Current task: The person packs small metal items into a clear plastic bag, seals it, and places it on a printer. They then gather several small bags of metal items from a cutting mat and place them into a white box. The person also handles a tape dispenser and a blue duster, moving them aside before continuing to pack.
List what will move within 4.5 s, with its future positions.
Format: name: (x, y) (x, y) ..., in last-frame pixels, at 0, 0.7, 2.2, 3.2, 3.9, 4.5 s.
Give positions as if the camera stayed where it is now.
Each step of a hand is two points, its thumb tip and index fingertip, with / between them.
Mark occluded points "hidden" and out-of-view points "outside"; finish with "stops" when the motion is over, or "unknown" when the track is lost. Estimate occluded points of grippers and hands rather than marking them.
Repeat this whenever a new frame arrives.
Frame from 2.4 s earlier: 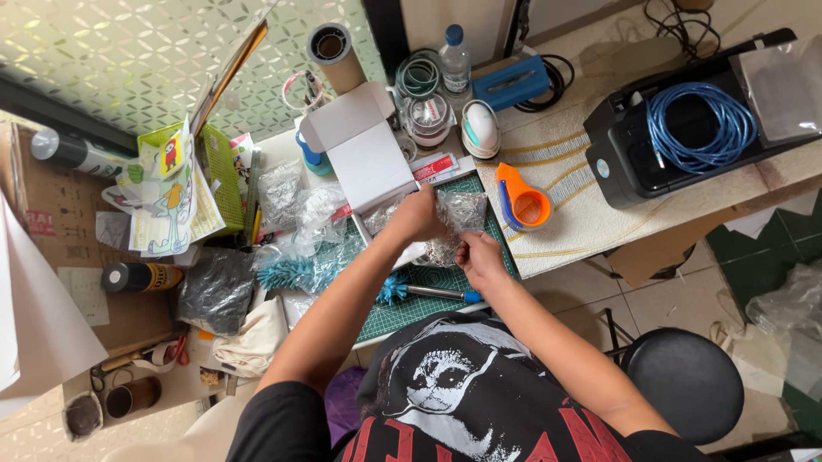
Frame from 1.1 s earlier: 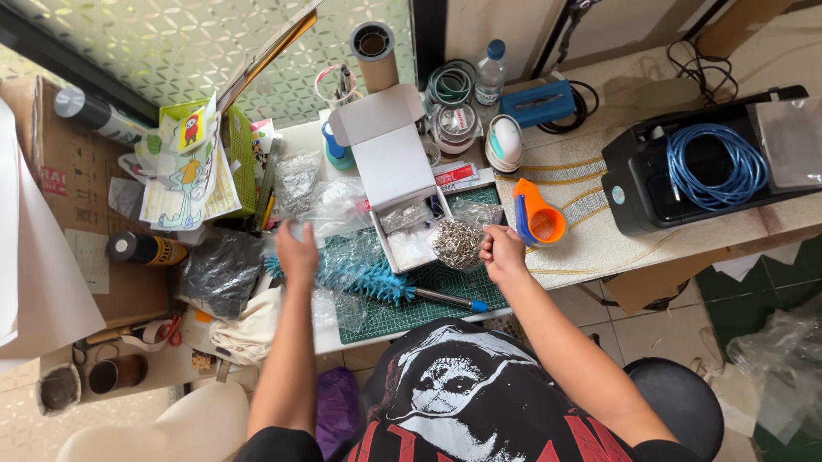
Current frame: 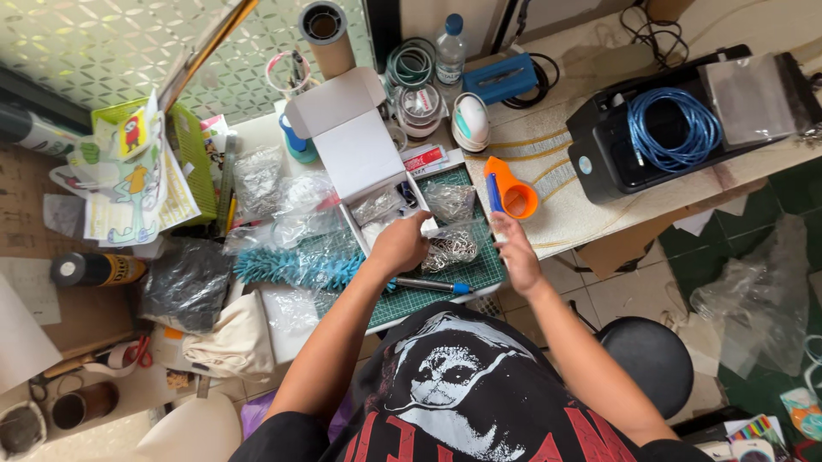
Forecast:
left hand: (423, 240)/(430, 214) (412, 230)/(409, 215) (423, 222)/(433, 222) (418, 245)/(418, 239) (464, 229)/(460, 205) (426, 254)/(429, 251)
right hand: (498, 249)/(492, 211) (477, 285)/(476, 217) (480, 220)/(462, 222) (470, 282)/(496, 208) (447, 195)/(450, 195) (483, 240)/(477, 239)

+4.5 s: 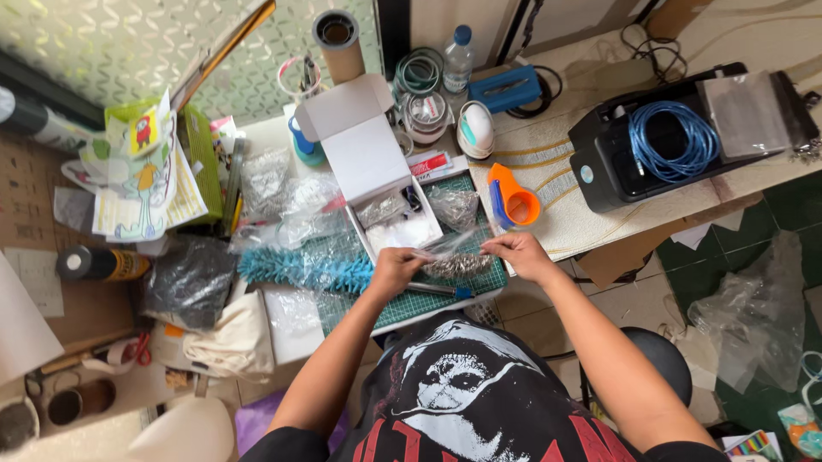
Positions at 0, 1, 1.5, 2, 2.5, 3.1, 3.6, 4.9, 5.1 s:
large clear bag of metal clasps: (456, 262) (464, 274) (465, 273) (464, 274) (470, 274) (466, 270) (463, 267) (465, 270) (474, 267)
left hand: (428, 258)/(432, 256) (434, 271)/(430, 278) (433, 261)/(431, 273) (436, 255)/(427, 263) (443, 262)/(441, 260) (439, 257)/(437, 258) (435, 251)/(433, 252) (453, 298)/(444, 275) (455, 280)/(469, 252)
right hand: (486, 246)/(480, 246) (488, 254)/(487, 266) (486, 249)/(492, 263) (485, 251)/(496, 264) (491, 254)/(491, 258) (483, 247)/(483, 246) (478, 248)/(474, 248) (502, 289)/(510, 282) (492, 286)/(493, 284)

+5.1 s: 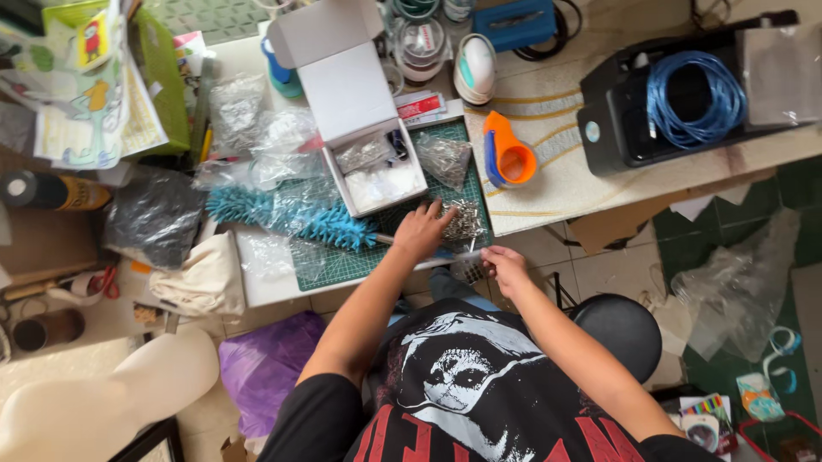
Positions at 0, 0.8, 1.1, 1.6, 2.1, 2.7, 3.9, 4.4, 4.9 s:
large clear bag of metal clasps: (460, 222) (444, 225) stops
left hand: (438, 234)/(456, 206) (480, 257)/(478, 257) (477, 261)/(480, 254) (249, 239)/(250, 241) (355, 270)/(370, 248) (414, 261)/(413, 259) (416, 221)/(411, 226) (436, 241)/(429, 222) (412, 250)/(419, 238)
right hand: (475, 244)/(477, 241) (487, 241)/(476, 251) (481, 243)/(478, 252) (486, 244)/(483, 249) (485, 262)/(482, 256) (486, 259)/(479, 245) (476, 216)/(477, 224) (470, 228)/(480, 200) (458, 247)/(476, 199)

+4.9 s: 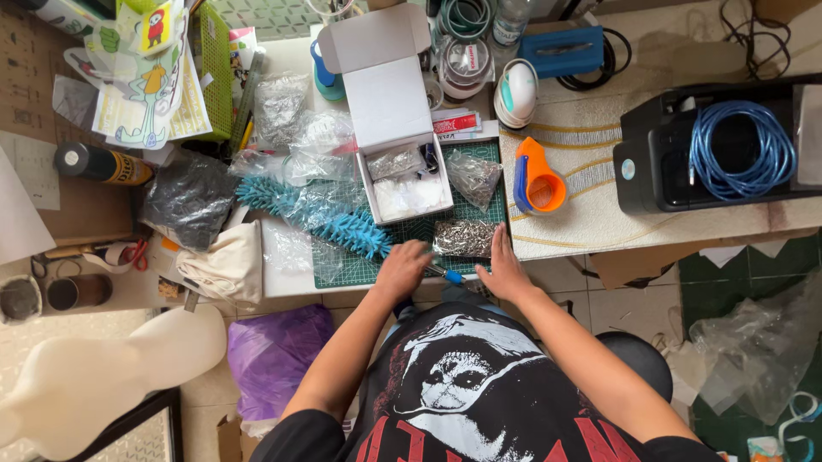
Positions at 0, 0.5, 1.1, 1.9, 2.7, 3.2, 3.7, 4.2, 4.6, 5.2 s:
large clear bag of metal clasps: (465, 239) (462, 235) (453, 241) (421, 197) (405, 191) (414, 193) stops
small clear bag of metal pieces: (474, 177) (474, 177) (474, 177) (474, 177) (474, 177) (474, 177) (469, 182) (486, 193) (497, 245) (505, 248)
left hand: (428, 263)/(437, 252) (333, 264)/(285, 249) (435, 260)/(430, 237) (415, 186)/(415, 184) (391, 200)/(393, 184) (405, 190)/(402, 186) (402, 228)/(402, 196) (468, 230)/(465, 204) (483, 252)/(497, 240) (496, 251)/(521, 236)
right hand: (474, 266)/(498, 222) (460, 262)/(441, 234) (471, 240)/(450, 225) (466, 245)/(463, 241) (429, 199)/(414, 178) (428, 198)/(419, 180) (479, 183)/(453, 164) (507, 209)/(501, 197) (506, 256)/(507, 251) (514, 262)/(516, 256)

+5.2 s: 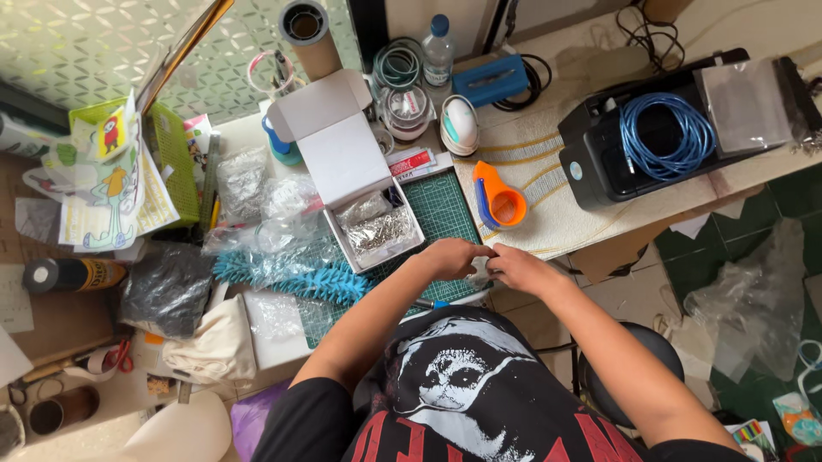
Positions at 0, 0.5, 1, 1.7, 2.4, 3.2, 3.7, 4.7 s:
small clear bag of metal pieces: (480, 268) (487, 251) (464, 253) (455, 256) (443, 261) (450, 254) (447, 261) (444, 260)
left hand: (473, 273)/(493, 254) (462, 261)/(460, 257) (445, 263)/(444, 261) (442, 268)/(432, 265) (432, 273)/(426, 275) (432, 264)/(439, 254) (439, 269)/(434, 272) (433, 256)/(425, 263)
right hand: (494, 279)/(494, 273) (488, 271)/(498, 238) (475, 254)/(473, 251) (474, 255)/(462, 245) (458, 274)/(465, 262) (461, 247)/(460, 246) (460, 265)/(464, 264) (449, 245)/(453, 246)

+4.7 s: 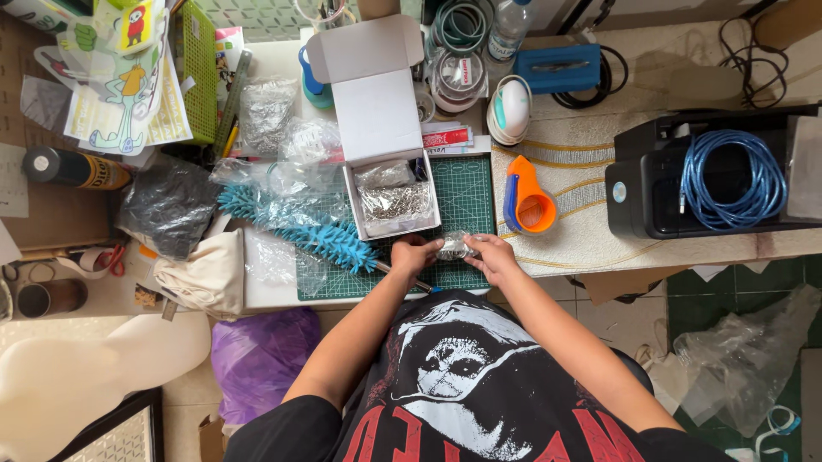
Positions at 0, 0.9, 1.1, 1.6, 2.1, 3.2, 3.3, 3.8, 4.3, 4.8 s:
small clear bag of metal pieces: (453, 246) (435, 242) stops
orange and blue tape dispenser: (528, 200) (523, 189) (526, 195) (520, 263) (508, 256) (504, 297) (497, 295) (444, 274) (498, 301) (467, 270)
left hand: (444, 239)/(433, 243) (418, 237)/(408, 242) (423, 256)/(395, 263) (494, 277)/(508, 226) (473, 217)/(461, 199) (476, 341)/(466, 323) (470, 339)/(460, 321) (436, 316)/(413, 302) (473, 341)/(451, 318) (465, 311)/(433, 300)
right hand: (463, 232)/(466, 234) (487, 208)/(532, 192) (506, 208)/(550, 187) (553, 261)/(510, 237) (520, 273)/(507, 227) (525, 271)/(522, 272) (519, 257)/(516, 260) (529, 299)/(549, 301) (520, 258)/(498, 247) (513, 220)/(508, 221)

